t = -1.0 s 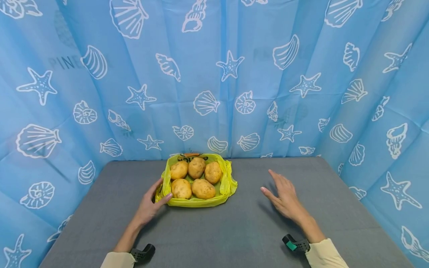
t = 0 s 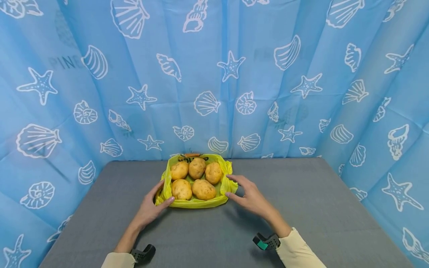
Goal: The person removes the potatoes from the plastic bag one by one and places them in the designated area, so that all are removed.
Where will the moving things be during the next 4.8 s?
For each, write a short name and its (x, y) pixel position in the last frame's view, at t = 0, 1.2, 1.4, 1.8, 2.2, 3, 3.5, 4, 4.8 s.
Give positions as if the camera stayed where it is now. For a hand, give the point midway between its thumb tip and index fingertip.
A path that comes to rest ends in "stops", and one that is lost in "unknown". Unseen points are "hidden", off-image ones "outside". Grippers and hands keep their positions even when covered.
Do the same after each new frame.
yellow potato: (204, 190) (203, 189) (204, 189) (203, 189) (202, 190) (219, 178) (244, 169) (248, 173) (248, 174)
right hand: (230, 185) (204, 191) (204, 190) (203, 189) (202, 191) (219, 176) (245, 168) (250, 171) (251, 171)

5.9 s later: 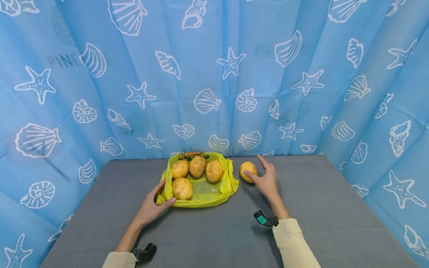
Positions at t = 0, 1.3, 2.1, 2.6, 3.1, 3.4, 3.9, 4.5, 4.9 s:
yellow potato: (214, 171) (214, 171) (213, 171) (214, 168) (231, 164) (246, 162) (258, 161) (270, 165) (267, 170)
right hand: (255, 164) (216, 162) (214, 169) (216, 166) (232, 163) (249, 161) (262, 159) (275, 162) (272, 168)

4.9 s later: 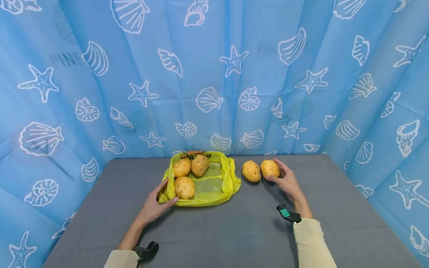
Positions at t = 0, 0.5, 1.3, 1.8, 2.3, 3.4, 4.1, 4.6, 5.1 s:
right hand: (274, 168) (274, 168) (274, 168) (273, 167) (277, 162) (255, 159) (220, 154) (206, 158) (203, 160)

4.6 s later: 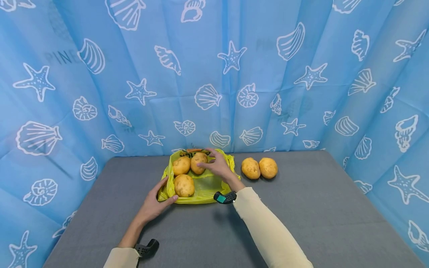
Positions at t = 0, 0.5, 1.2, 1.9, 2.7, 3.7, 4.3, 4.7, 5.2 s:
yellow potato: (198, 163) (199, 162) (201, 162) (217, 160) (250, 158) (287, 157) (288, 168) stops
right hand: (206, 156) (202, 158) (204, 159) (221, 158) (255, 156) (293, 154) (294, 164) (294, 166) (295, 167)

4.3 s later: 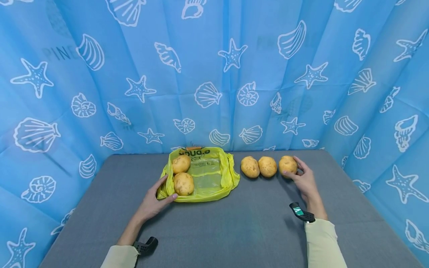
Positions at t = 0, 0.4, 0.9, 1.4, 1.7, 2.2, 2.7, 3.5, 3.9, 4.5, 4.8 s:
right hand: (293, 163) (293, 165) (294, 166) (294, 166) (296, 164) (292, 157) (274, 156) (236, 159) (219, 162) (197, 173) (190, 177)

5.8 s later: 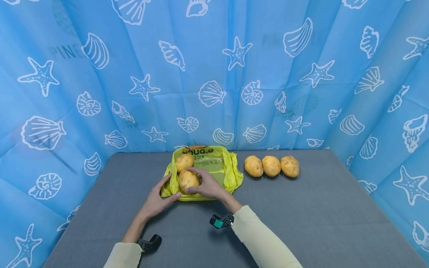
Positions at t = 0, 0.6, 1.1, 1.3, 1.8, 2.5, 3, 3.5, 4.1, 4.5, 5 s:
yellow potato: (188, 182) (199, 175) (218, 169) (228, 168) (251, 165) (284, 157) (306, 160) (313, 166) (309, 167) stops
right hand: (190, 178) (201, 174) (221, 169) (231, 166) (254, 163) (290, 154) (312, 156) (320, 161) (317, 165) stops

